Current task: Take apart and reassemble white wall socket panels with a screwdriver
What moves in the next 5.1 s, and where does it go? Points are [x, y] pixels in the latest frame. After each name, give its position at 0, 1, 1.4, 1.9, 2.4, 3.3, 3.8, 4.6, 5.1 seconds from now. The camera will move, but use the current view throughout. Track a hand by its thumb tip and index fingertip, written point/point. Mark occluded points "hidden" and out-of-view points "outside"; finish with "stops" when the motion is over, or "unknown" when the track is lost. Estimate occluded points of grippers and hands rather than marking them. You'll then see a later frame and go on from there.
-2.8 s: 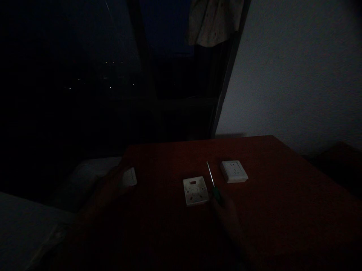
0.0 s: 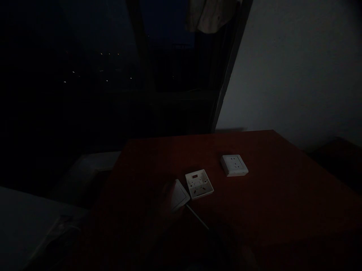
green-handled screwdriver: [209, 230] [208, 229] [208, 230] [209, 231] [209, 229] [209, 220] [213, 200] [209, 206] [209, 200]
white square trim frame: hidden hidden hidden hidden [181, 193] [171, 165] stops
left hand: [179, 204]/[178, 181] [177, 203]/[175, 181] [176, 207]/[175, 180] [177, 208]/[176, 179] [180, 207]/[179, 179] [169, 172]/[175, 156] [184, 207]/[179, 179] [184, 205]/[184, 192] [184, 213]/[185, 189]
right hand: [216, 243]/[210, 227] [215, 240]/[206, 227] [213, 241]/[205, 225] [214, 242]/[206, 226] [216, 241]/[206, 227] [214, 229]/[210, 218] [218, 207]/[211, 199] [224, 214]/[207, 203] [218, 203]/[215, 203]

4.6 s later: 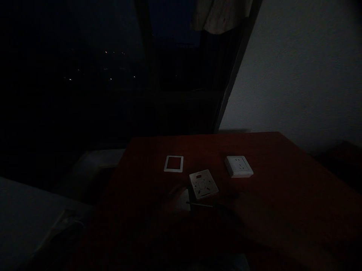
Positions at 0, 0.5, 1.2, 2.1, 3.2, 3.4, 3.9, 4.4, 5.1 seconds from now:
green-handled screwdriver: [213, 206] [213, 200] [214, 200] [215, 215] [210, 204] [203, 201] [199, 196] [205, 203] [216, 211]
white rocker cover: hidden hidden hidden [174, 200] [174, 201] [174, 201] [174, 201] [174, 201] [172, 164]
left hand: [187, 204]/[187, 191] [187, 212]/[188, 188] [188, 208]/[189, 189] [182, 168]/[178, 159] [177, 212]/[179, 188] [179, 213]/[180, 188] [180, 214]/[180, 188] [177, 214]/[180, 190] [171, 170]/[175, 158]
right hand: [229, 215]/[211, 203] [223, 204]/[219, 204] [218, 196]/[218, 202] [222, 217]/[211, 214] [220, 222]/[205, 215] [215, 208]/[207, 206] [204, 200]/[203, 201] [212, 204]/[208, 209] [222, 214]/[214, 210]

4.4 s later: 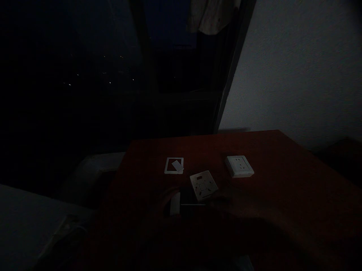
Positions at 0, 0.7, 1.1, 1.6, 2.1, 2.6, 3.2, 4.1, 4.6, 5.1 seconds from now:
green-handled screwdriver: [206, 205] [218, 212] [224, 190] [217, 178] [213, 186] stops
white mounting box: [204, 185] [204, 185] [204, 185] [204, 184] [203, 190] [204, 191] [203, 191] stops
switch panel with dark base: [179, 204] [180, 203] [180, 204] [178, 200] [197, 194] stops
white rocker cover: [175, 203] [172, 166] stops
left hand: [179, 216]/[181, 191] [172, 172]/[176, 160] [182, 223]/[184, 188] [178, 213]/[176, 185] [198, 209]/[196, 181] [201, 206]/[199, 180] [202, 205]/[200, 181] [200, 210]/[202, 182] [204, 205]/[203, 180] [200, 203]/[199, 181]
right hand: [213, 205]/[210, 211] [225, 215]/[217, 211] [225, 196]/[223, 193] [216, 186]/[213, 183] [211, 193]/[207, 194] [211, 193]/[209, 195] [212, 193]/[209, 196] [211, 194]/[208, 196] [211, 195]/[209, 197] [212, 196]/[210, 200]

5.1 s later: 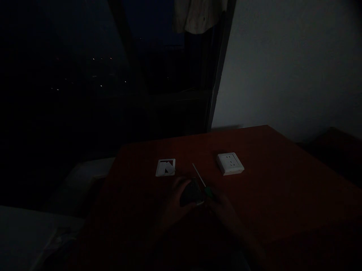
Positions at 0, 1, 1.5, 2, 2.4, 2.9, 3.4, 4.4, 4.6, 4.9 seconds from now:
left hand: [193, 204]/[192, 181] [185, 197]/[184, 180] [142, 196]/[141, 194] [143, 193]/[145, 191] [165, 191]/[167, 190] [172, 194]/[177, 193] [188, 191]/[193, 190] [196, 190]/[201, 190] [196, 190]/[201, 190] [192, 190]/[195, 182]

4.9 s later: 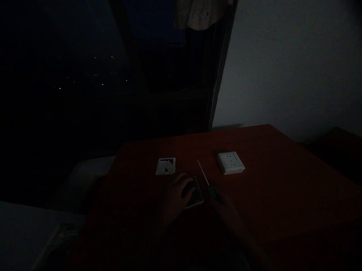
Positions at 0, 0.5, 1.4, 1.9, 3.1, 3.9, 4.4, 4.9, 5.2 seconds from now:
green-handled screwdriver: [209, 186] [219, 167] [210, 170] [210, 170] [207, 171] [204, 170] stops
switch panel with dark base: [191, 192] [185, 193] stops
left hand: [192, 189]/[195, 181] [190, 205]/[185, 181] stops
right hand: [206, 194]/[207, 199] [236, 185]/[219, 167] [212, 161]/[213, 158] [213, 160]/[214, 157] [209, 176]/[202, 164] [205, 174]/[196, 162] [202, 166]/[202, 159] [200, 168]/[198, 160] [197, 164]/[201, 157]

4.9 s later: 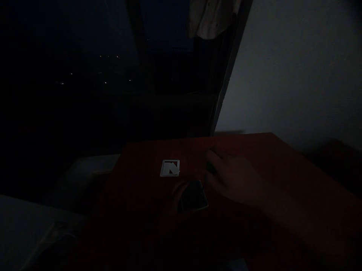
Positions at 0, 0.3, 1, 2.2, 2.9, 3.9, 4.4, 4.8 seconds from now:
right hand: [208, 172]/[205, 163] [205, 168]/[208, 160] [205, 170]/[205, 160] [206, 169]/[202, 152] [206, 172]/[200, 157] [206, 169]/[201, 154] [206, 174]/[199, 158] [203, 170]/[206, 163]

